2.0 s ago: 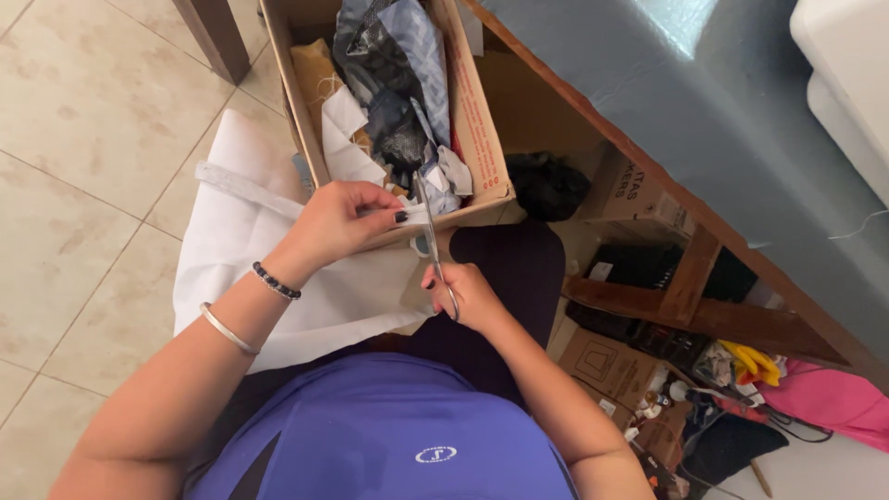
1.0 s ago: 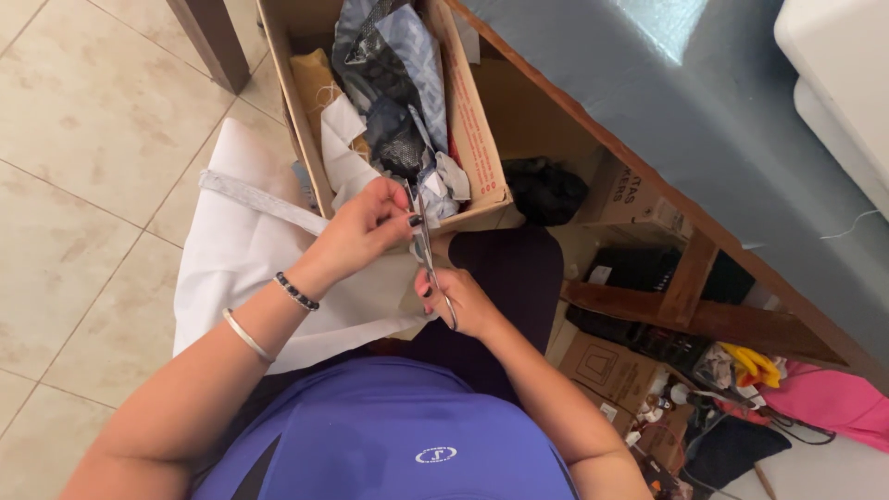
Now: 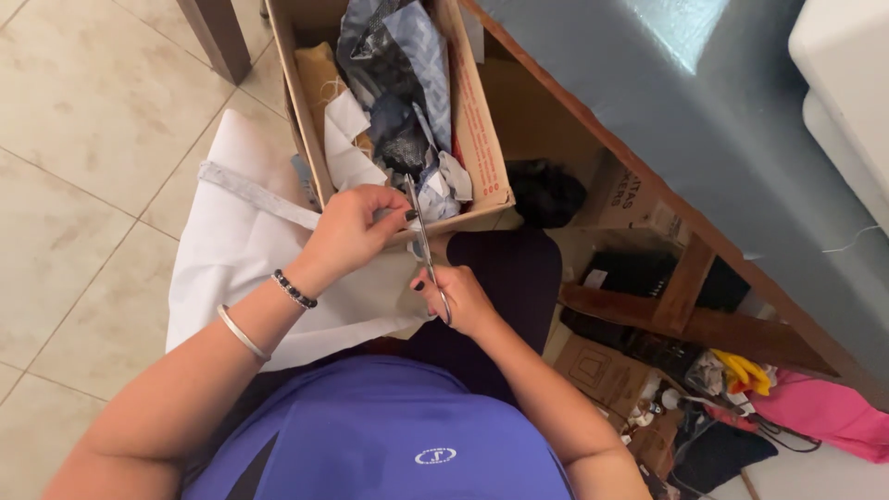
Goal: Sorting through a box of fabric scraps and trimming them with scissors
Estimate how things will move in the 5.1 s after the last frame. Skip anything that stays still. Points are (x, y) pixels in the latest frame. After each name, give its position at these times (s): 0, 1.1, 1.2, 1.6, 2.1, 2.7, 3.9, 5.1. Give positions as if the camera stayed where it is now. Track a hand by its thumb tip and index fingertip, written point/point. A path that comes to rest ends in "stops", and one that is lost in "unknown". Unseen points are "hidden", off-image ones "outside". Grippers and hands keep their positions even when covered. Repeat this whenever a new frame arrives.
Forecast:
metal scissors: (424, 246) (494, 238) (467, 265) (437, 256) (432, 247) (427, 256) (495, 211) (428, 254)
long white fabric strip: (294, 212) (281, 238) (277, 235) (279, 227) (278, 225) (280, 226) (299, 239) (295, 233)
left hand: (408, 216)/(409, 211) (396, 229)/(409, 226) (395, 222)/(407, 218) (403, 228)/(413, 228) (412, 230)/(415, 223) (395, 208)/(405, 204) (411, 245)/(424, 227) (413, 238)/(414, 230)
right hand: (414, 279)/(423, 301) (463, 278)/(457, 277) (451, 301)/(442, 297) (427, 307)/(424, 303) (422, 286)/(425, 296) (419, 299)/(419, 299) (441, 242)/(446, 234) (419, 291)/(422, 298)

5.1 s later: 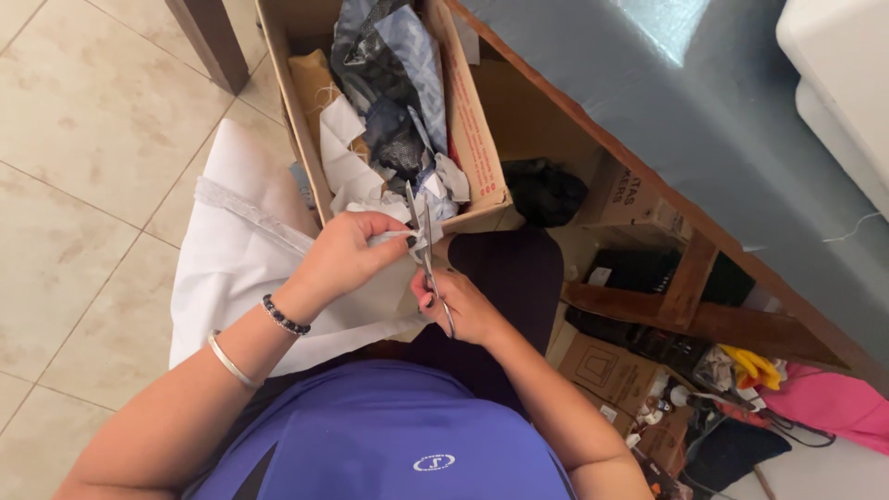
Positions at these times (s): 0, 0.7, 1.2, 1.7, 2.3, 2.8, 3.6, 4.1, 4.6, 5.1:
metal scissors: (426, 256) (426, 270) (423, 257) (440, 238) (529, 232) (438, 287) (431, 243) (429, 274) (425, 259) (465, 226)
left hand: (410, 240)/(412, 232) (400, 218)/(402, 217) (408, 238)/(409, 236) (410, 233)/(414, 228) (422, 270)/(423, 269) (412, 214)/(414, 212) (415, 226)/(419, 219) (412, 223)/(403, 197) (415, 237)/(403, 213) (421, 258)/(408, 236)
right hand: (418, 293)/(422, 300) (419, 308)/(418, 310) (413, 293)/(419, 305) (424, 281)/(424, 283) (459, 259)/(462, 251) (433, 334)/(426, 321) (419, 281)/(426, 292) (420, 311)/(412, 309) (415, 295)/(419, 303) (424, 275)/(427, 260)

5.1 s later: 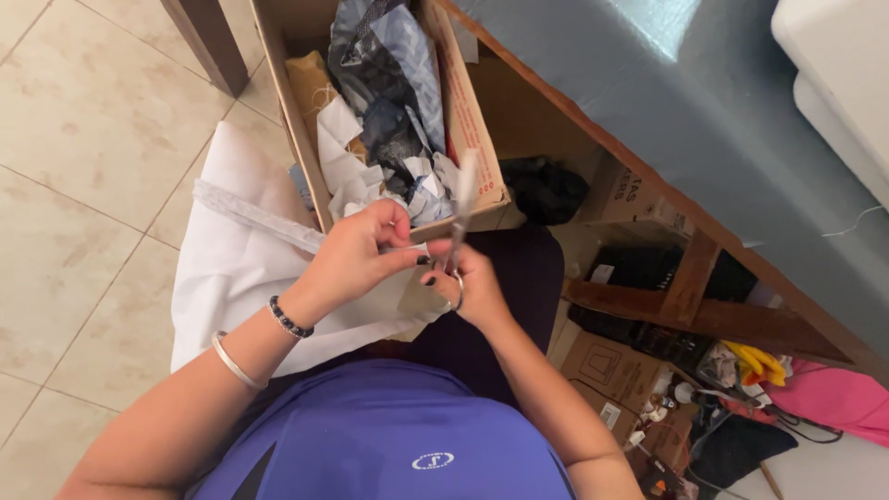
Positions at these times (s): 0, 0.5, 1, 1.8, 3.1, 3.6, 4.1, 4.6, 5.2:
metal scissors: (460, 226) (568, 246) (429, 288) (427, 243) (435, 250) (419, 262) (426, 250) (492, 212) (424, 262)
long white fabric strip: (299, 235) (295, 284) (277, 264) (274, 258) (278, 258) (280, 260) (280, 259) (290, 249) (290, 241)
left hand: (416, 260)/(403, 238) (415, 291)/(424, 286) (394, 222)/(402, 219) (391, 235)/(396, 231) (395, 222)/(403, 222) (396, 238)/(396, 240) (401, 235)/(400, 240) (398, 256)/(407, 249) (403, 234)/(406, 231)
right hand: (420, 276)/(423, 261) (473, 267)/(486, 261) (435, 330)/(422, 334) (420, 282)/(426, 295) (421, 290)/(421, 296) (403, 300)/(416, 304) (412, 281)/(421, 288) (443, 257)/(447, 253) (413, 298)/(421, 307)

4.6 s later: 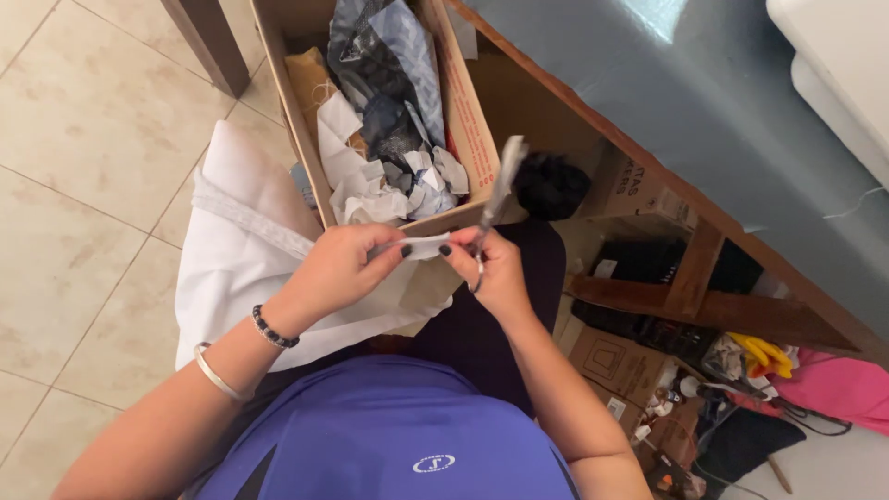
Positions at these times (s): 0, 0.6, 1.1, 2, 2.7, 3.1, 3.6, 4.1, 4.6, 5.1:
metal scissors: (493, 206) (427, 255) (433, 239) (433, 255) (428, 252) (432, 246) (422, 255) (420, 258) (417, 241) (419, 255)
long white fabric strip: (293, 243) (294, 234) (292, 232) (288, 230) (286, 229) (281, 232) (296, 227) stops
left hand: (401, 248)/(409, 242) (405, 227)/(408, 224) (400, 229)/(407, 220) (400, 234)/(398, 227) (391, 232)/(397, 227) (385, 223)/(390, 220) (402, 230)/(408, 224) (402, 238)/(405, 235) stops
right hand: (445, 250)/(449, 247) (416, 291)/(424, 301) (421, 278)/(428, 293) (420, 290)/(427, 301) (422, 285)/(424, 295) (424, 288)/(427, 294) (406, 290)/(419, 296) (405, 291)/(420, 297) (406, 283)/(416, 289) (405, 291)/(417, 294)

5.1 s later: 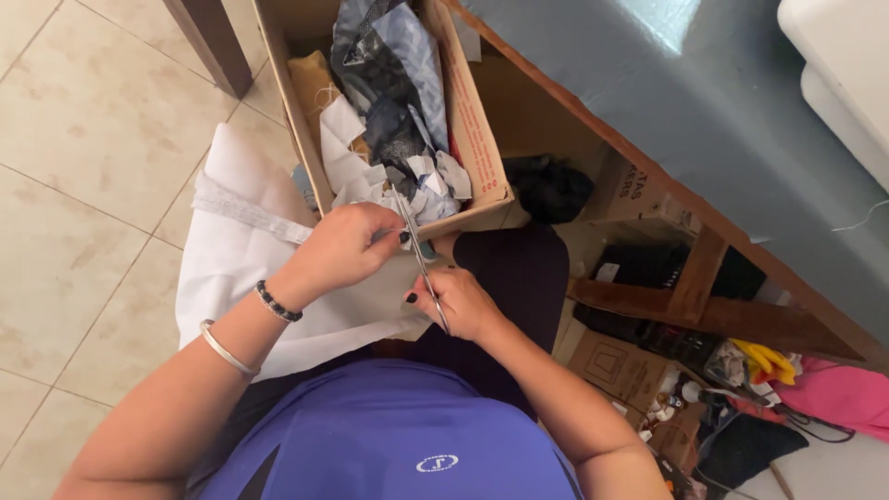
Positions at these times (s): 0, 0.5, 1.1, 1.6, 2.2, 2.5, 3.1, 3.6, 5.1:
metal scissors: (420, 258) (418, 259) (476, 206) (499, 224) (430, 258) (424, 261) (425, 266) (419, 259) (440, 270)
left hand: (400, 238)/(400, 237) (393, 240)/(393, 241) (412, 263)/(411, 229) (400, 241)/(407, 236) (402, 232)/(404, 227) (404, 235)/(407, 229) (387, 216)/(395, 211) (398, 233)/(402, 227) (395, 233)/(404, 231)
right hand: (405, 294)/(417, 297) (401, 289)/(418, 287) (414, 242)/(410, 235) (465, 259)/(456, 266) (425, 300)/(427, 305) (414, 296)/(420, 305) (416, 296)/(417, 300) (404, 296)/(415, 304) (440, 316)/(418, 315)

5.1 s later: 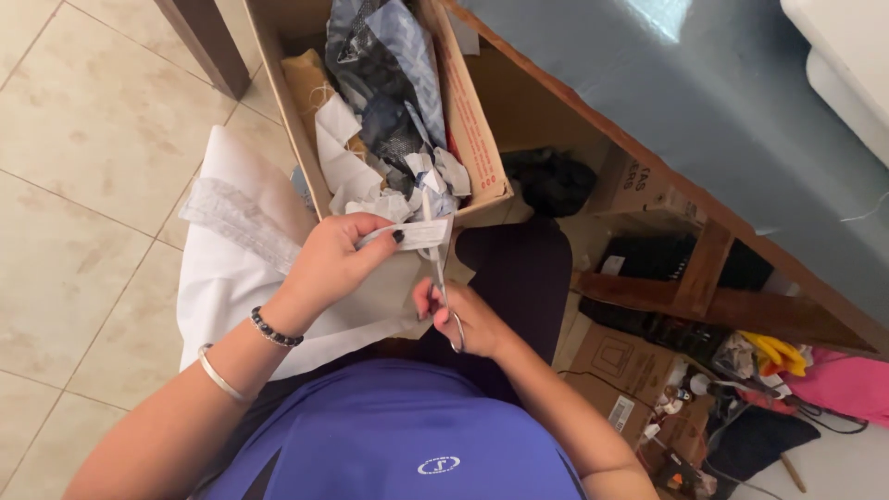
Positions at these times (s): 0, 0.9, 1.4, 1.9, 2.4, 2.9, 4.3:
metal scissors: (440, 271) (435, 248) (420, 257) (427, 255) (420, 272) (420, 268) (421, 263)
left hand: (393, 235)/(403, 232) (386, 233)/(393, 231) (403, 242)/(406, 238) (399, 243)/(407, 237) (398, 242)/(395, 256) (397, 243)/(401, 237) (401, 239)/(404, 231)
right hand: (440, 318)/(420, 316) (421, 291)/(429, 301) (409, 305)/(416, 301) (412, 290)/(423, 296) (406, 315)/(416, 308) (410, 314)/(416, 312) (412, 300)/(415, 302)

